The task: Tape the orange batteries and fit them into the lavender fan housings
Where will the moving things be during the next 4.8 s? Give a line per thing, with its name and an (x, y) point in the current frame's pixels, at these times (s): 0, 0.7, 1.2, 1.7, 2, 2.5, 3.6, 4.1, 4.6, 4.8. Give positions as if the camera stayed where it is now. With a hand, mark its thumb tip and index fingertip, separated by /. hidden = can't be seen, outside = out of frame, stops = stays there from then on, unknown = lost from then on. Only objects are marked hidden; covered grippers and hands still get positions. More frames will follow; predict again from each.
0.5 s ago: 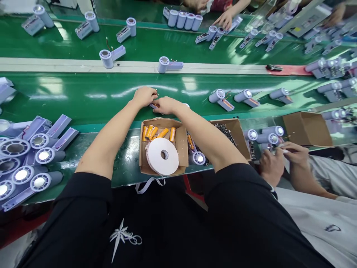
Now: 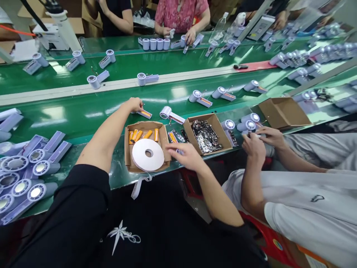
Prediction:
white tape roll: (148, 154) (150, 153) (133, 142) (90, 144) (112, 151) (115, 156) (97, 173) stops
lavender fan housing: (139, 111) (147, 107) stops
lavender fan housing: (170, 115) (170, 115) (179, 99) stops
lavender fan housing: hidden hidden hidden hidden hidden hidden (42, 165) (48, 139) (100, 111) (111, 112)
orange battery: (146, 114) (154, 110) stops
orange battery: hidden hidden hidden hidden (141, 135) (130, 157) (154, 156) (132, 143) (116, 104) (120, 105)
left hand: (143, 112)/(141, 112) (134, 169)/(143, 162) (128, 163)/(134, 148) (107, 162)/(97, 145) (113, 169)/(116, 155) (107, 172)/(122, 160) (65, 157)/(70, 157) (87, 144)/(92, 140) (113, 119)/(119, 118) (121, 119)/(124, 118)
right hand: (167, 150)/(162, 149) (180, 165)/(174, 164) (173, 94)/(174, 90) (142, 172)/(143, 172) (146, 135)/(143, 135) (138, 146)/(138, 152) (173, 155)/(185, 146) (161, 145)/(167, 136) (124, 109)/(131, 102) (124, 111)/(126, 106)

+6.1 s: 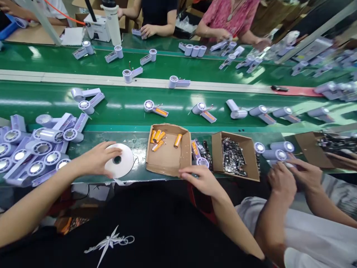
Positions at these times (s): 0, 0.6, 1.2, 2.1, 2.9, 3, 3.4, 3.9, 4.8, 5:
white tape roll: (119, 160) (109, 151) (135, 160) (121, 152) stops
lavender fan housing: (90, 104) (90, 104) (90, 104) (90, 104) (115, 107) (115, 107) (114, 107) (120, 108) (129, 109) (134, 110)
orange battery: hidden hidden (166, 149) (180, 137) (139, 108) (136, 107) (129, 107) (131, 108) (134, 110) (138, 111)
left hand: (114, 168)/(123, 155) (116, 167)/(114, 158) (127, 172)/(137, 164) (114, 172)/(125, 158) (116, 117)/(121, 117) (119, 116)/(122, 116) (125, 110)/(125, 111) (128, 109)/(130, 110) (132, 107)/(134, 108) (135, 107)/(137, 108)
right hand: (179, 173)/(176, 174) (138, 186)/(141, 185) (160, 152)/(160, 141) (184, 138)/(186, 127) (140, 114)/(141, 103) (136, 113)/(137, 102) (132, 112)/(129, 106) (129, 115)/(129, 114) (134, 111)/(136, 111) (136, 113)/(139, 113)

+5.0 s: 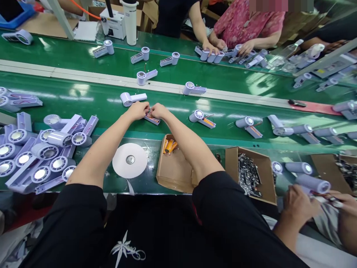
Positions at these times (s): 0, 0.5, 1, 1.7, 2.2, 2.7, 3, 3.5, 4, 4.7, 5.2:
white tape roll: (130, 160) (130, 160) (130, 160) (130, 160) (130, 160) (130, 160) (130, 160) (128, 159) (126, 156) (143, 157) (146, 164)
lavender fan housing: (147, 116) (151, 115) (153, 115) (160, 115) (163, 117) (166, 119) (168, 119) (200, 120) stops
orange battery: (151, 116) (155, 116) (156, 117) (166, 118) (168, 118) (179, 120) (187, 121) (207, 125) stops
orange battery: hidden hidden hidden hidden hidden hidden hidden hidden hidden (186, 152) (182, 167)
left hand: (146, 111)/(147, 111) (149, 110)/(151, 111) (150, 114)/(152, 115) (159, 110)/(159, 110) (163, 112)/(164, 111) (167, 113)/(168, 113) (169, 114)/(170, 114) (120, 181)/(133, 165) (131, 174)/(130, 161) (138, 174)/(145, 164) (135, 178)/(152, 169)
right hand: (147, 117)/(149, 117) (156, 121)/(158, 121) (152, 120)/(151, 118) (164, 106)/(166, 111) (167, 119)/(164, 116) (176, 118)/(172, 119) (168, 124)/(166, 121) (202, 179)/(197, 182) (151, 212)/(151, 208) (187, 155)/(188, 156) (181, 173)/(174, 149)

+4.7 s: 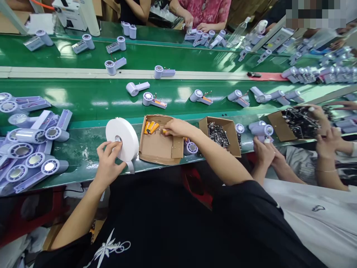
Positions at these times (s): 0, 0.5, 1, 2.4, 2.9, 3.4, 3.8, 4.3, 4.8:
white tape roll: (122, 139) (126, 145) (132, 146) (113, 154) (113, 154) (113, 154) (113, 154) (113, 154) (109, 152)
lavender fan housing: (136, 88) (136, 88) (136, 88) (150, 82) (146, 99) (136, 100) (138, 97) (142, 93) (157, 92)
orange battery: (165, 131) (156, 138) (156, 137) (202, 121) (184, 114) (167, 108) (146, 96) (147, 96) (164, 96)
left hand: (121, 156)/(124, 144) (119, 160)/(131, 147) (120, 160)/(137, 152) (156, 84)/(149, 89) (141, 105)/(147, 105) (138, 106)/(138, 102) (140, 97)/(140, 98) (143, 96)/(144, 94) (104, 170)/(109, 156)
right hand: (166, 134)/(167, 135) (155, 143)/(147, 124) (151, 148)/(145, 131) (203, 128)/(212, 120) unknown

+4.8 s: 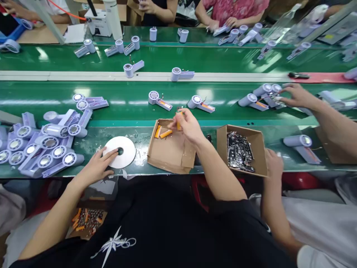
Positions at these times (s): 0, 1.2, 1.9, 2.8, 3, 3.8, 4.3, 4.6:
white tape roll: (119, 152) (136, 156) (121, 149) (121, 149) (121, 149) (116, 150) (106, 139) (129, 141)
lavender fan housing: (88, 104) (88, 104) (102, 108) (135, 111) (137, 111) (146, 108) stops
orange battery: (180, 121) (161, 154) (195, 138) (140, 109) (142, 112) (154, 111) stops
left hand: (114, 168)/(119, 156) (126, 169)/(143, 162) (112, 117)/(112, 113) (135, 107)/(137, 108) (139, 106)/(141, 107) (115, 164)/(118, 154) (117, 157)/(109, 142) (129, 158)/(130, 145)
right hand: (171, 116)/(169, 117) (153, 163)/(152, 155) (191, 142)/(202, 131) (140, 113)/(136, 105) (143, 117)/(139, 110) (169, 157)/(165, 154) (151, 173)/(151, 171) (164, 134)/(159, 129)

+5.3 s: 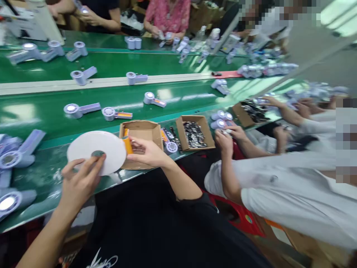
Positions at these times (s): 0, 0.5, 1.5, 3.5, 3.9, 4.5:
white tape roll: (97, 153) (89, 160) (89, 160) (86, 160) (72, 155) (101, 155)
lavender fan housing: (79, 110) (79, 110) (85, 109) (110, 111) stops
orange battery: (128, 146) (168, 105) (107, 108) (119, 115) stops
left hand: (96, 172)/(105, 155) (94, 180)/(93, 160) (93, 112)/(91, 112) (93, 182)/(90, 167) (91, 172)/(79, 156) (99, 171)/(108, 157)
right hand: (125, 160)/(123, 142) (162, 107)/(166, 98) (99, 108)/(98, 101) (128, 165)/(127, 162) (123, 170)/(122, 171) (128, 140)/(124, 134)

